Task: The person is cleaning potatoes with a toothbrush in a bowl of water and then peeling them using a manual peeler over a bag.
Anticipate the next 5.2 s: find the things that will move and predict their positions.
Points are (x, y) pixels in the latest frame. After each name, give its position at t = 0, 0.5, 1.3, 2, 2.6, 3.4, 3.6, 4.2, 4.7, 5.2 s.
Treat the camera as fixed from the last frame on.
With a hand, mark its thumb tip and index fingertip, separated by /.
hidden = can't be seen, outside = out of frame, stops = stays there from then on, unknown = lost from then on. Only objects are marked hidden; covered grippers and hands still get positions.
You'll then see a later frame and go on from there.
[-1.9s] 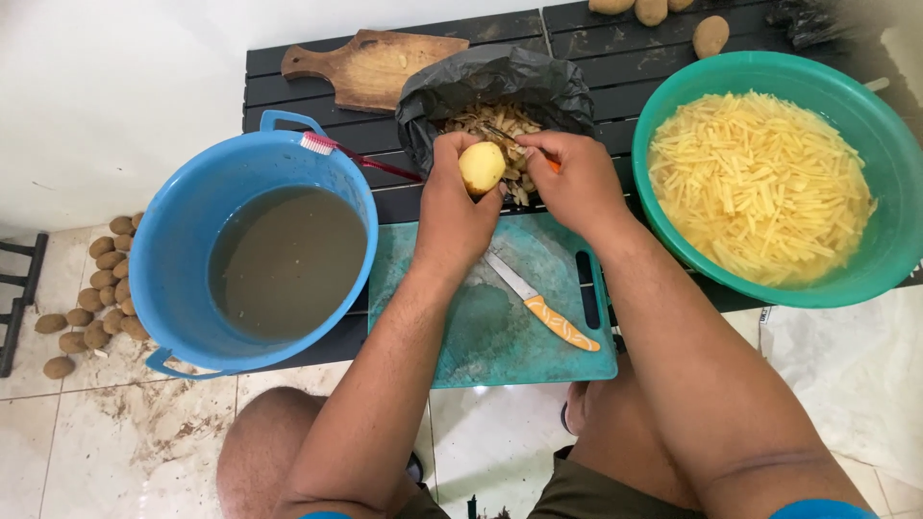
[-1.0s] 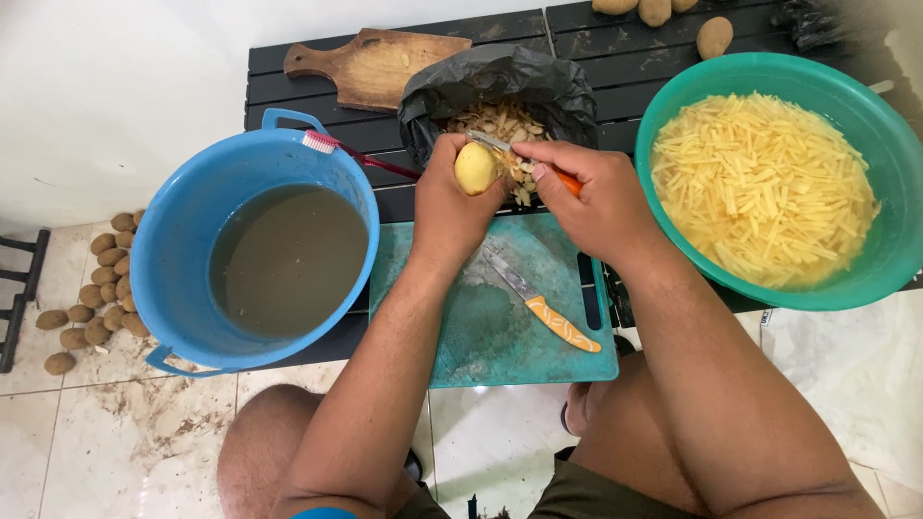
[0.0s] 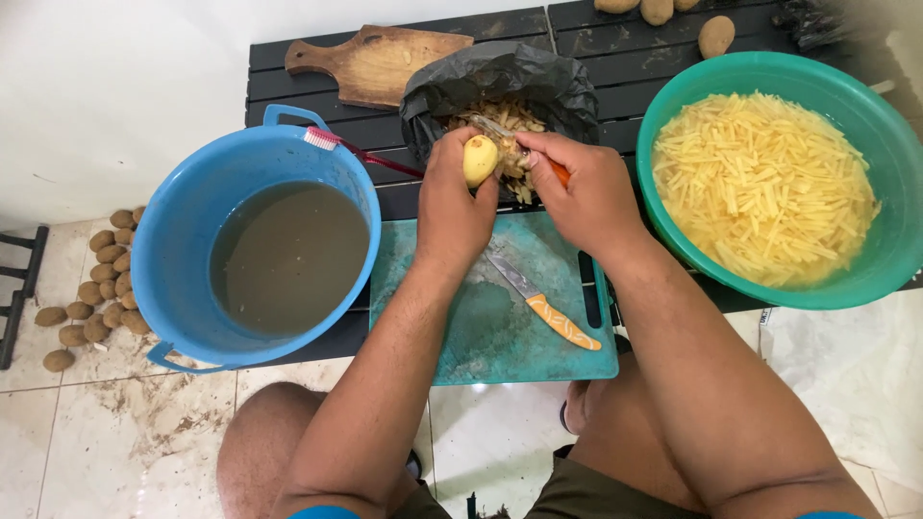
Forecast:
peeled yellow potato: (479, 159) (473, 161) (483, 164) (495, 170) (487, 173) (479, 177) (476, 173) (470, 156) stops
orange-handled metal peeler: (525, 148) (518, 159) (536, 148) (551, 130) (553, 143) (523, 185) (524, 182) (524, 190) stops
left hand: (490, 171)/(476, 128) (482, 172)/(465, 127) (486, 181)/(477, 138) (493, 186)/(489, 139) (497, 195)/(479, 150) (499, 194)/(484, 166) (492, 184)/(463, 138) (495, 171)/(465, 111) stops
right hand: (540, 160)/(515, 138) (537, 168)/(513, 145) (544, 161)/(532, 140) (557, 145)/(558, 126) (560, 163)/(563, 165) (525, 204)/(533, 212) (529, 199)/(524, 202) (529, 209)/(523, 191) (522, 208)/(528, 203) (520, 208)/(532, 206)

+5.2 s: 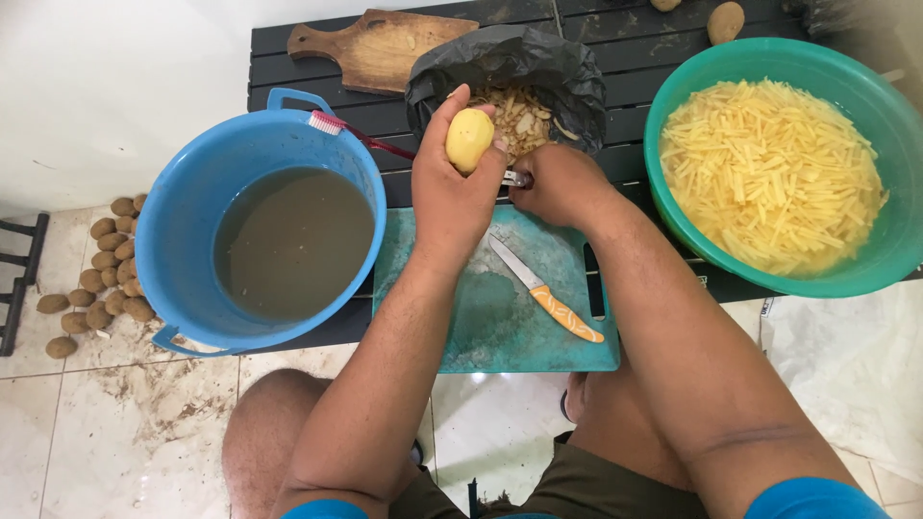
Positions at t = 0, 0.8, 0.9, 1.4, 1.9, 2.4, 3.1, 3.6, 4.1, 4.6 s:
peeled yellow potato: (469, 138) (437, 121) (437, 120) (444, 124) (457, 126) (462, 112) (501, 135) (503, 143) (489, 146) (507, 152)
orange-handled metal peeler: (521, 179) (521, 176) (519, 177) (513, 185) (517, 180) (559, 98) (543, 128) (550, 110) (544, 122) (536, 124)
left hand: (495, 150)/(466, 92) (472, 124)/(435, 71) (472, 124)/(434, 71) (478, 125)/(438, 72) (436, 124)/(450, 82) (468, 120)/(448, 77) (513, 155)/(497, 107) (528, 150)/(497, 109) (491, 119)/(493, 118) (533, 145)/(522, 124)
right hand: (521, 196)/(533, 193) (524, 196)/(531, 191) (521, 200)/(532, 191) (524, 203)/(529, 197) (521, 205)/(531, 198) (552, 129)/(544, 135) (535, 148)/(541, 141) (551, 120)/(551, 125) (554, 140)/(542, 128) (546, 142)/(535, 112)

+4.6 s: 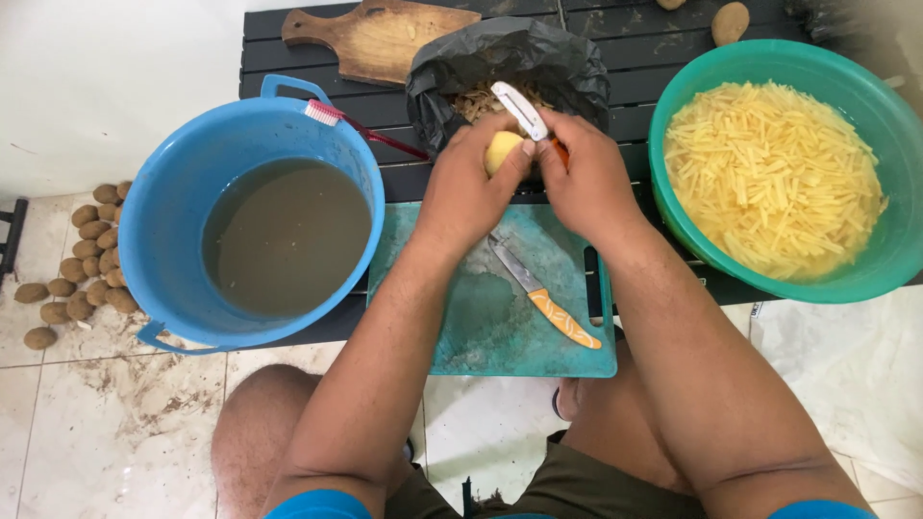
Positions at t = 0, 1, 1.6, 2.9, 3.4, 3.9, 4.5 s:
peeled yellow potato: (503, 153) (479, 147) (478, 147) (477, 138) (485, 140) stops
orange-handled metal peeler: (534, 125) (552, 114) (521, 120) (506, 149) (515, 126) (515, 129) (523, 118)
left hand: (530, 147)/(520, 125) (496, 137)/(491, 142) (455, 133)/(480, 118) (446, 117)/(480, 110) (468, 122)/(481, 112) (462, 121)/(482, 116) (504, 134)/(483, 118)
right hand: (543, 144)/(534, 113) (542, 132)/(545, 142) (540, 133)/(526, 103) (519, 160)/(495, 139) (532, 138)/(512, 123) (532, 134)/(510, 120) (537, 128)/(523, 114)

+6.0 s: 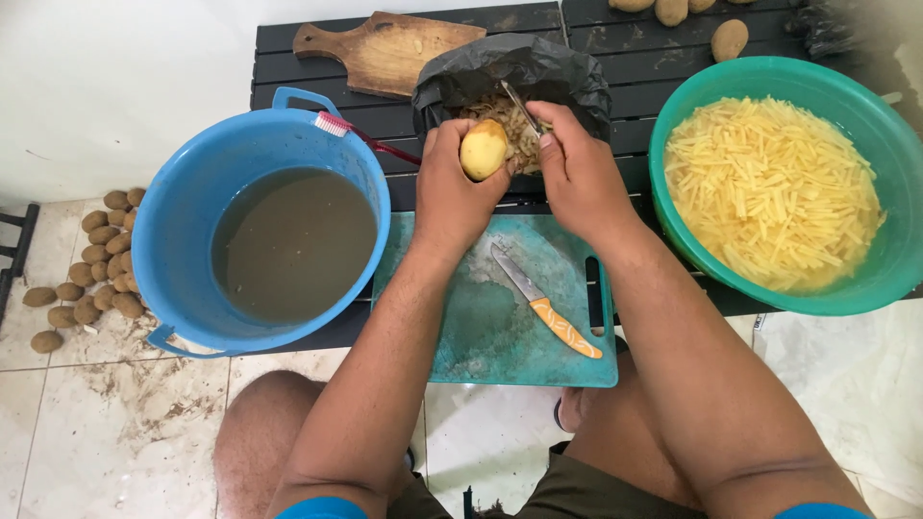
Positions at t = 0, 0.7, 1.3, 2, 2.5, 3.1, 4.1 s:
orange-handled metal peeler: (534, 124) (512, 144) (521, 136) (515, 145) (513, 143) (526, 123) (536, 124)
left hand: (512, 168)/(476, 129) (497, 154)/(470, 116) (495, 149)/(472, 106) (493, 147)/(468, 112) (490, 152)/(469, 111) stops
right hand: (552, 132)/(529, 97) (526, 155)/(499, 126) (533, 149)/(508, 119) (528, 154)/(503, 129) (528, 154)/(505, 130) (540, 134)/(518, 105) (547, 137)/(527, 104)

